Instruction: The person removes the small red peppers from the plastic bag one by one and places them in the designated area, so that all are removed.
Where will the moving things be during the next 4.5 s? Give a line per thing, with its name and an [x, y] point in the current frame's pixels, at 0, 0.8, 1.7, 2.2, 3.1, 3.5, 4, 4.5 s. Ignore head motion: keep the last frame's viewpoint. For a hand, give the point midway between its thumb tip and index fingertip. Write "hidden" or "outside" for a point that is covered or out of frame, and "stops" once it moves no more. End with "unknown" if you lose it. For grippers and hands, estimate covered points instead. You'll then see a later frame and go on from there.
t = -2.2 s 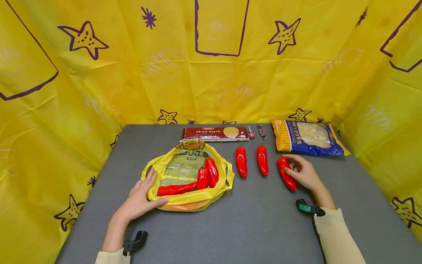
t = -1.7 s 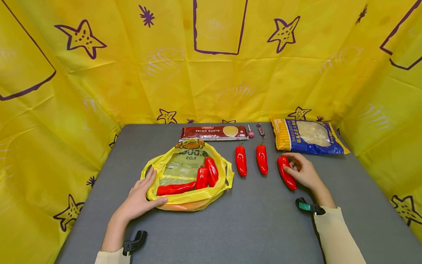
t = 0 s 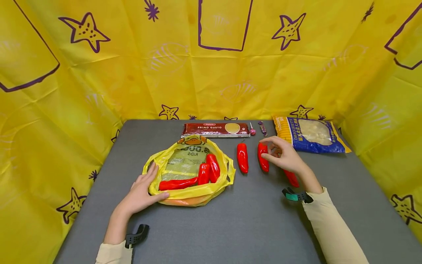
right hand: [260, 150] [214, 147] [171, 157] [163, 173] [162, 186] stops

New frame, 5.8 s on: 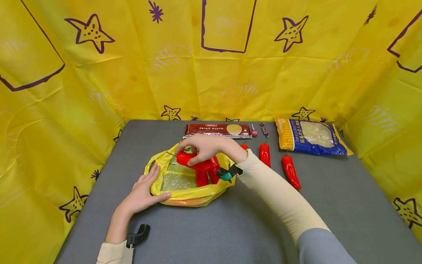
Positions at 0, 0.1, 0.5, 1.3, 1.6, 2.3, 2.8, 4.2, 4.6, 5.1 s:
small red pepper: [194, 161] [196, 161] [202, 161] [231, 163] [245, 169] [272, 172] [292, 168] [312, 174] stops
right hand: [180, 161] [181, 160] [189, 157] [221, 155] [235, 160] [266, 162] [290, 157] [310, 163] stops

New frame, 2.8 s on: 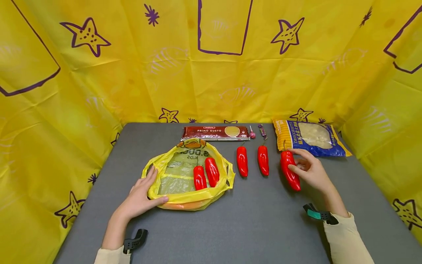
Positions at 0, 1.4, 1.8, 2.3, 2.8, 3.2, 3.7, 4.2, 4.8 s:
small red pepper: [289, 170] [310, 176] stops
right hand: [288, 159] [309, 164] [311, 164] [311, 164] [311, 161] [295, 157] [256, 157] [206, 157] [179, 163]

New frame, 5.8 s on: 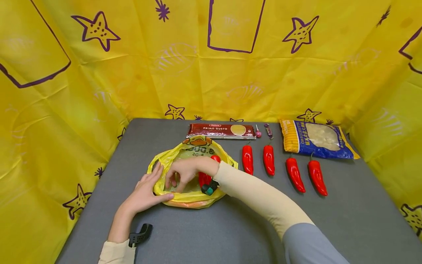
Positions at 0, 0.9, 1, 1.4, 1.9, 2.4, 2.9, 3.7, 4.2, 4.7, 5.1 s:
small red pepper: hidden [177, 194] [177, 193] [182, 191] [186, 185] [192, 180] [197, 166] [236, 177] [258, 188] [260, 194] [260, 194]
right hand: [169, 193] [174, 198] [173, 197] [170, 192] [171, 183] [176, 176] [185, 158] [231, 165] [256, 176] [256, 182] [256, 183]

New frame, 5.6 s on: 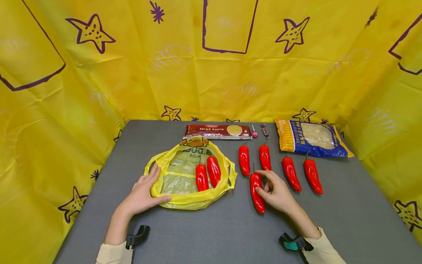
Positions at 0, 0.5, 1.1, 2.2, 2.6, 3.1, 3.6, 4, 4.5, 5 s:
small red pepper: [202, 177] [202, 177] [202, 177] [202, 177] [202, 177] [196, 181] [195, 179] [194, 176] [190, 172] [193, 166]
right hand: [254, 182] [256, 180] [249, 168] [196, 146] [194, 164] [187, 171] [185, 174] [183, 166] [181, 160] [186, 154]

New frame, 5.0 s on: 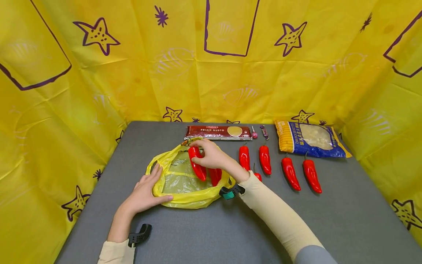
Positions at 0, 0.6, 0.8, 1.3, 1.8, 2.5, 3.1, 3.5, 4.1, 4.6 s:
small red pepper: [196, 164] [199, 162] [203, 161] [232, 165] [270, 175] [281, 190] [279, 193] stops
right hand: [188, 153] [192, 152] [196, 149] [227, 152] [267, 162] [278, 178] [276, 182] [277, 180] [277, 170] [244, 159]

